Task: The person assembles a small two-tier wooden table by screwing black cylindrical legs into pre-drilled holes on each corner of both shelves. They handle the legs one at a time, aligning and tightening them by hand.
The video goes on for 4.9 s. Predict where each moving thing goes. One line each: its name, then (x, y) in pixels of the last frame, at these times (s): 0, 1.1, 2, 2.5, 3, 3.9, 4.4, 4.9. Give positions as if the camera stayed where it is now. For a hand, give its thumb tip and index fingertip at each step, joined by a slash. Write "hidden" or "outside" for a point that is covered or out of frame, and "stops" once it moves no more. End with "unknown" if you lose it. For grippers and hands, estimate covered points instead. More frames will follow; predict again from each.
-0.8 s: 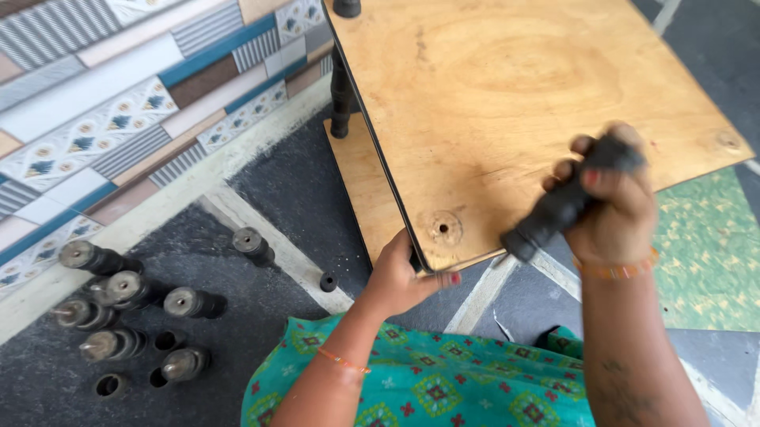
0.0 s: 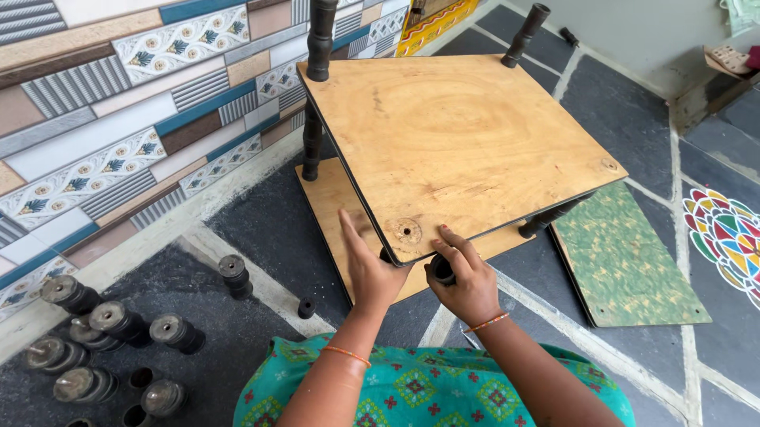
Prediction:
black cylindrical table leg: (444, 268) (451, 182) (421, 184) (422, 186) (422, 190) (432, 190) (441, 187) (438, 188)
left hand: (421, 249)/(361, 211) (416, 252)/(404, 232) (415, 251)/(404, 240) (415, 255)/(403, 240) (414, 246)/(401, 233) (414, 253)/(405, 233) (404, 254)/(405, 236) (401, 253)/(403, 235)
right hand: (429, 267)/(435, 243) (451, 142)/(483, 116) (404, 187)/(408, 175) (410, 177)/(414, 170) (402, 180)/(407, 180) (414, 186)/(419, 179) (420, 179)/(431, 170) (416, 208)/(437, 172)

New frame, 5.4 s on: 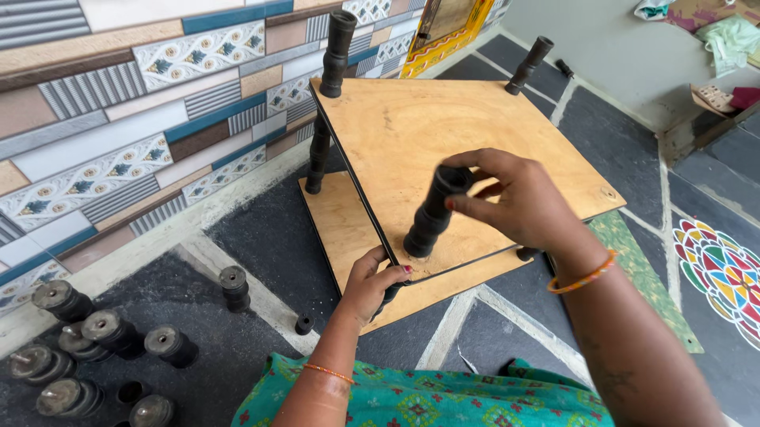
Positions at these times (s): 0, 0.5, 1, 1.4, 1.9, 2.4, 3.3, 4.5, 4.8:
left hand: (406, 270)/(408, 255) (408, 261)/(407, 254) (405, 252)/(407, 256) stops
right hand: (455, 205)/(449, 155) (454, 201)/(499, 192) (457, 191)/(484, 179) (449, 187)/(472, 163) (443, 193)/(467, 171) (443, 207)/(448, 164) (452, 202)/(464, 180) (434, 213)/(437, 177) (441, 199)/(460, 177)

